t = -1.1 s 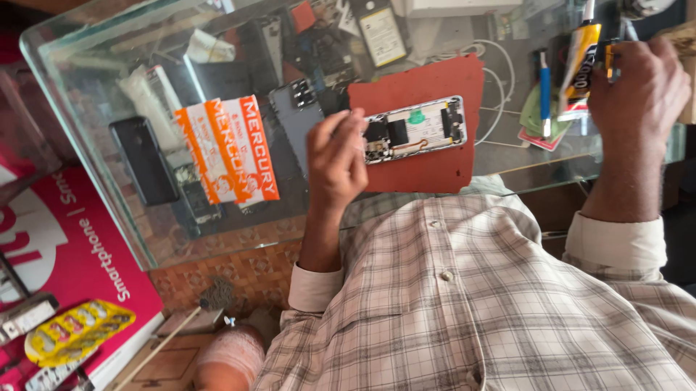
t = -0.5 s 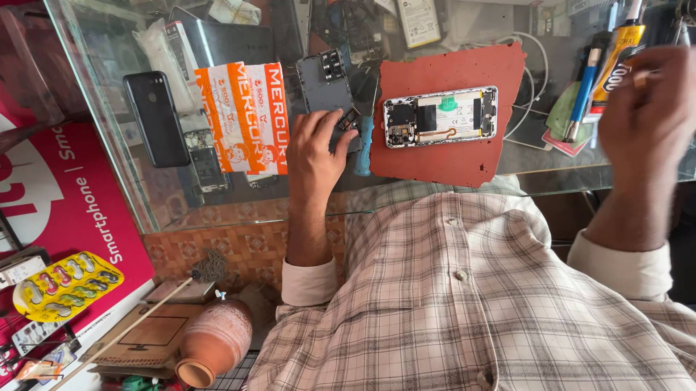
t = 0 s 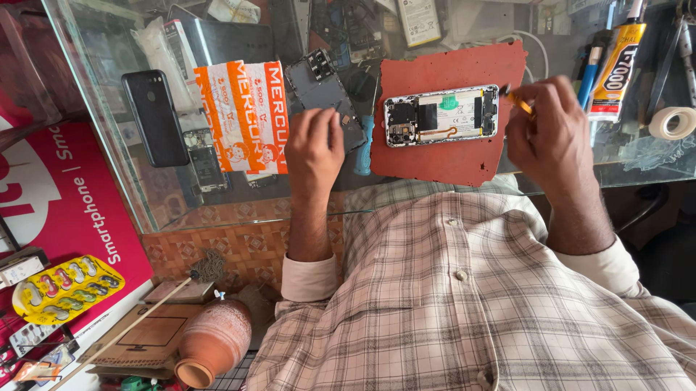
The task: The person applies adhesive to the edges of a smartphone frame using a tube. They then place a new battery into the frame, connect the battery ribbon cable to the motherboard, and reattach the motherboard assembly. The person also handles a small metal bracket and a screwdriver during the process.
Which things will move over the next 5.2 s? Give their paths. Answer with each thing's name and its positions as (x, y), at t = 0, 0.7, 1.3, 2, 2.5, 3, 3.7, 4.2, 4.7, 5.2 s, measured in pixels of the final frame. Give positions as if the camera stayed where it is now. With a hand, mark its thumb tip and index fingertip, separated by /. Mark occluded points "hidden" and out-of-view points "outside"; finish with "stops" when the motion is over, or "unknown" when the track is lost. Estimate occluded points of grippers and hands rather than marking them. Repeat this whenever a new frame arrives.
yellow-handled screwdriver: (521, 103) (560, 80) stops
small black metal bracket: (333, 122) (316, 125) (309, 128) (306, 132) (305, 131) (327, 138) (336, 138) (376, 151) (398, 159) (405, 164)
blue-grey phone back panel: (325, 98) (323, 102) (323, 103) (318, 105) (313, 109) (318, 115) stops
left hand: (334, 116)/(329, 107) (306, 124)/(298, 120) (299, 130)/(293, 120) (298, 136)/(293, 125) (301, 137)/(296, 130) (319, 148)/(312, 140) (327, 154)/(318, 147) (366, 161)/(357, 157) (386, 171)/(377, 167) (390, 175)/(384, 172)
right hand: (531, 109)/(529, 100) (367, 137)/(365, 124) (354, 122)/(357, 112) (353, 120)/(358, 115) (355, 124)/(358, 119) (342, 134)/(342, 124) (352, 145)/(347, 136) (404, 143)/(399, 134) (420, 155)/(411, 140) (438, 158)/(440, 153)

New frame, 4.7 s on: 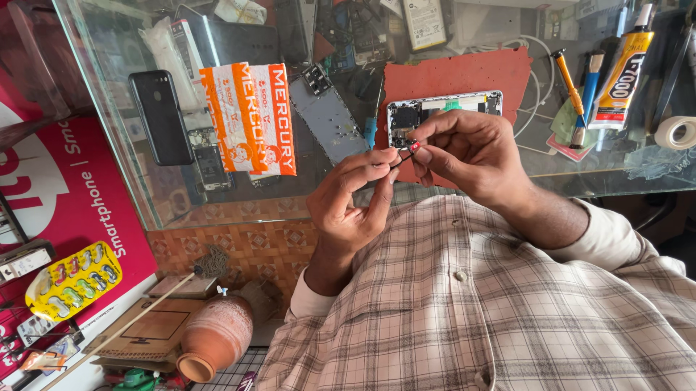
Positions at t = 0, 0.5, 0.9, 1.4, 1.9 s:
small black metal bracket: (403, 157) (410, 162) (412, 167) (410, 160) (346, 143)
left hand: (391, 169)/(382, 165) (395, 173)/(389, 170) (406, 179)/(400, 178) (416, 172)/(401, 143) (358, 138)/(357, 126)
right hand: (426, 154)/(416, 139) (443, 157)/(445, 152) (439, 157)/(434, 146) (434, 150)/(432, 144) (426, 158)/(415, 105)

